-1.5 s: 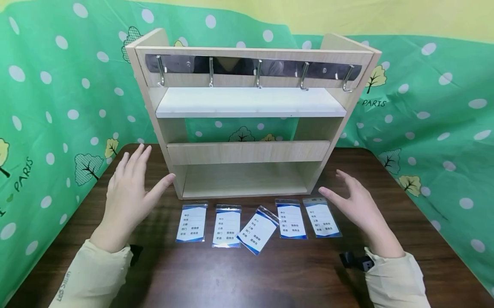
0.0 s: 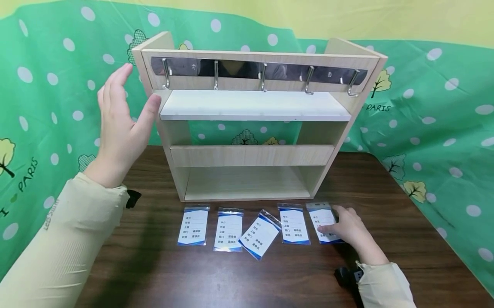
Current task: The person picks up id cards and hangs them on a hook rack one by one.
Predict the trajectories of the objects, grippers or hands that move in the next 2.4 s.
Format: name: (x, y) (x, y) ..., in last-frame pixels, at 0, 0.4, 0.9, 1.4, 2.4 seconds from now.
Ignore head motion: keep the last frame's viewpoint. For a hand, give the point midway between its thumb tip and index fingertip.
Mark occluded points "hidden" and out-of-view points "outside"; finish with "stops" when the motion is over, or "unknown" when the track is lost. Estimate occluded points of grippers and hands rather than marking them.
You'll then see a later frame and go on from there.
left hand: (150, 79) (145, 47) (163, 44) (163, 49) (161, 48)
right hand: (336, 219) (333, 219) (335, 222) (335, 219) (337, 198)

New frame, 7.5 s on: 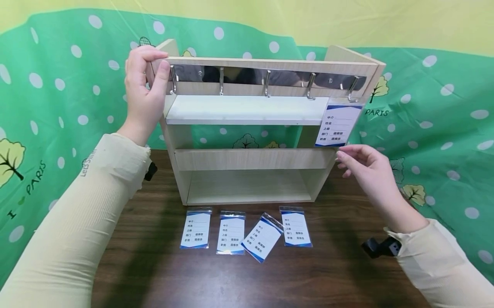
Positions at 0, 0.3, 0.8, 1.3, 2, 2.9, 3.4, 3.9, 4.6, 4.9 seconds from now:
blue and white ID card in plastic sleeve: (296, 227) (296, 227) (296, 227) (296, 227) (296, 227) (294, 227) (294, 227) (300, 220) (304, 202) (309, 192)
right hand: (348, 152) (339, 163) (323, 185) (316, 195) (309, 203) (301, 214) (302, 215) (307, 204) (314, 186) (319, 172)

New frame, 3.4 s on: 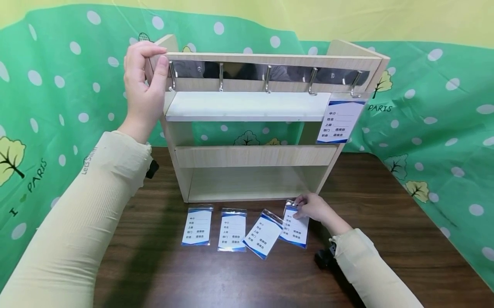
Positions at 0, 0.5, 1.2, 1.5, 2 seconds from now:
blue and white ID card in plastic sleeve: (295, 224) (301, 218) (305, 200) (310, 189) (313, 165)
right hand: (303, 212) (308, 201) (315, 183) (321, 169) (328, 139)

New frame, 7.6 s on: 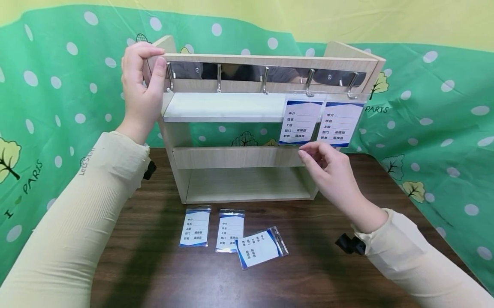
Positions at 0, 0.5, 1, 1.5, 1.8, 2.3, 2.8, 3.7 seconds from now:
right hand: (309, 153) (300, 169) (292, 179) (284, 189) (282, 193) (278, 199) (277, 207) (280, 224)

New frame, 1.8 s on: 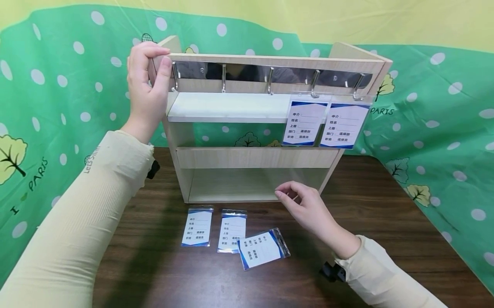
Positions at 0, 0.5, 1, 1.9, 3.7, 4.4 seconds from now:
blue and white ID card in plastic sleeve: (263, 249) (263, 249) (263, 249) (263, 249) (265, 250) (278, 233)
right hand: (285, 194) (282, 200) (280, 208) (283, 225) (289, 238) (294, 212)

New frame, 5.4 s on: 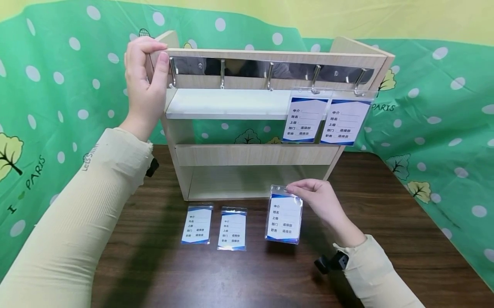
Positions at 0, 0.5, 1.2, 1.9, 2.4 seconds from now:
blue and white ID card in plastic sleeve: (284, 216) (287, 206) (278, 186) (276, 159) (274, 139)
right hand: (297, 188) (299, 179) (298, 166) (298, 134) (297, 112)

